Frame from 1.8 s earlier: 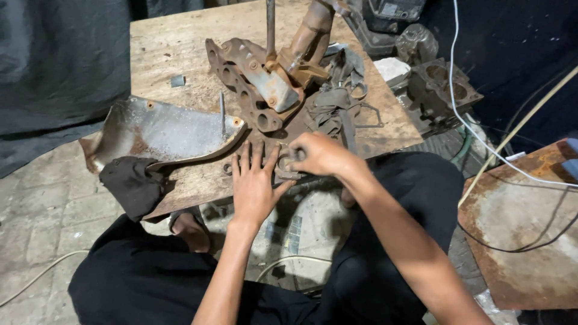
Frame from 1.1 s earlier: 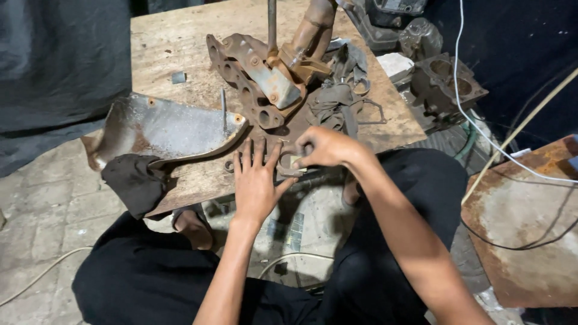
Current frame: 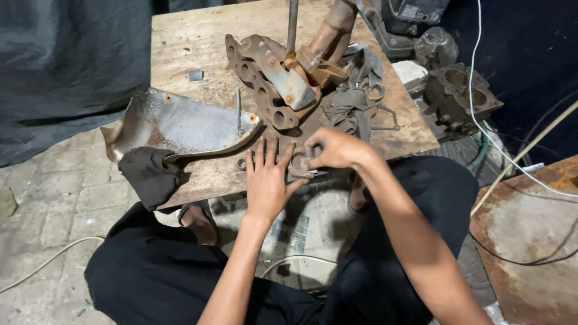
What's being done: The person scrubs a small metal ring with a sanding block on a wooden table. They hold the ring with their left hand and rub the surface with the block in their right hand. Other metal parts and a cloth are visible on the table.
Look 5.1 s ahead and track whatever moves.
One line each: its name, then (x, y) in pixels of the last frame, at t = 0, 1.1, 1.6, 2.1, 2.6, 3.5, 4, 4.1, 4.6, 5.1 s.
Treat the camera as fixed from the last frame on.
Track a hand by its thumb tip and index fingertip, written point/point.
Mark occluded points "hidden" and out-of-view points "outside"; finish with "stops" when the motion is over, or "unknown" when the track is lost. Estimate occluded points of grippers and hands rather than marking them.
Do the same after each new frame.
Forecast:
small pale sanding block: (310, 165) (310, 164) (316, 156) (312, 163) (313, 164) (311, 161) (313, 153) (310, 163) (312, 154) (314, 153)
right hand: (308, 165)/(311, 160) (313, 164)/(317, 163) (321, 155)/(321, 158) (317, 164)/(318, 165) (318, 165)/(318, 165) (314, 162)/(319, 162) (315, 157)/(316, 157) (313, 167)/(313, 162) (315, 154)/(317, 151) (317, 151)/(313, 146)

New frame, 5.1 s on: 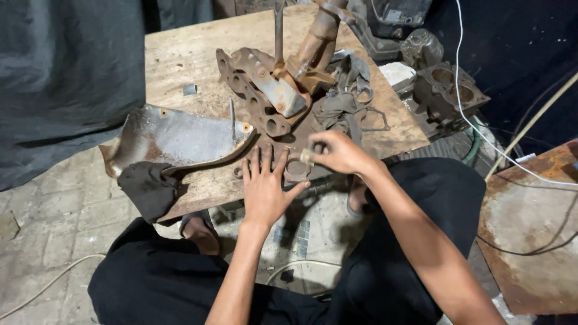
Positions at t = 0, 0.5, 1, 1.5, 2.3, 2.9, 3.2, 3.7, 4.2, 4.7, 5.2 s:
small pale sanding block: (307, 157) (309, 168) (310, 159) (309, 171) (306, 164) (306, 170) (307, 172) (310, 159) (313, 143) (326, 113) (317, 118)
right hand: (310, 155)/(305, 149) (310, 170)/(311, 167) (315, 157)/(315, 162) (312, 169)/(317, 173) (311, 166)/(311, 168) (310, 173)/(314, 174) (312, 174)/(317, 175) (311, 156)/(317, 163) (317, 145)/(314, 145) (327, 112)/(332, 88) (323, 110)/(315, 99)

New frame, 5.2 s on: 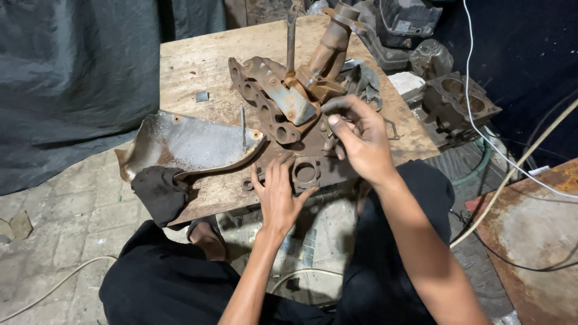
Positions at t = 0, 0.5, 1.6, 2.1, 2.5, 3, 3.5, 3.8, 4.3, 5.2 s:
small pale sanding block: (329, 125) (319, 139) (306, 183) (312, 179) (305, 182) (314, 179) (324, 156) (317, 179) (310, 184) (313, 177)
right hand: (334, 118)/(327, 106) (323, 161)/(316, 136) (319, 190)/(309, 187) (324, 186)/(316, 188) (315, 193)/(310, 188) (325, 186)/(317, 184) (328, 164)/(326, 162) (323, 184)/(319, 183) (318, 190)/(311, 188) (323, 185)/(311, 182)

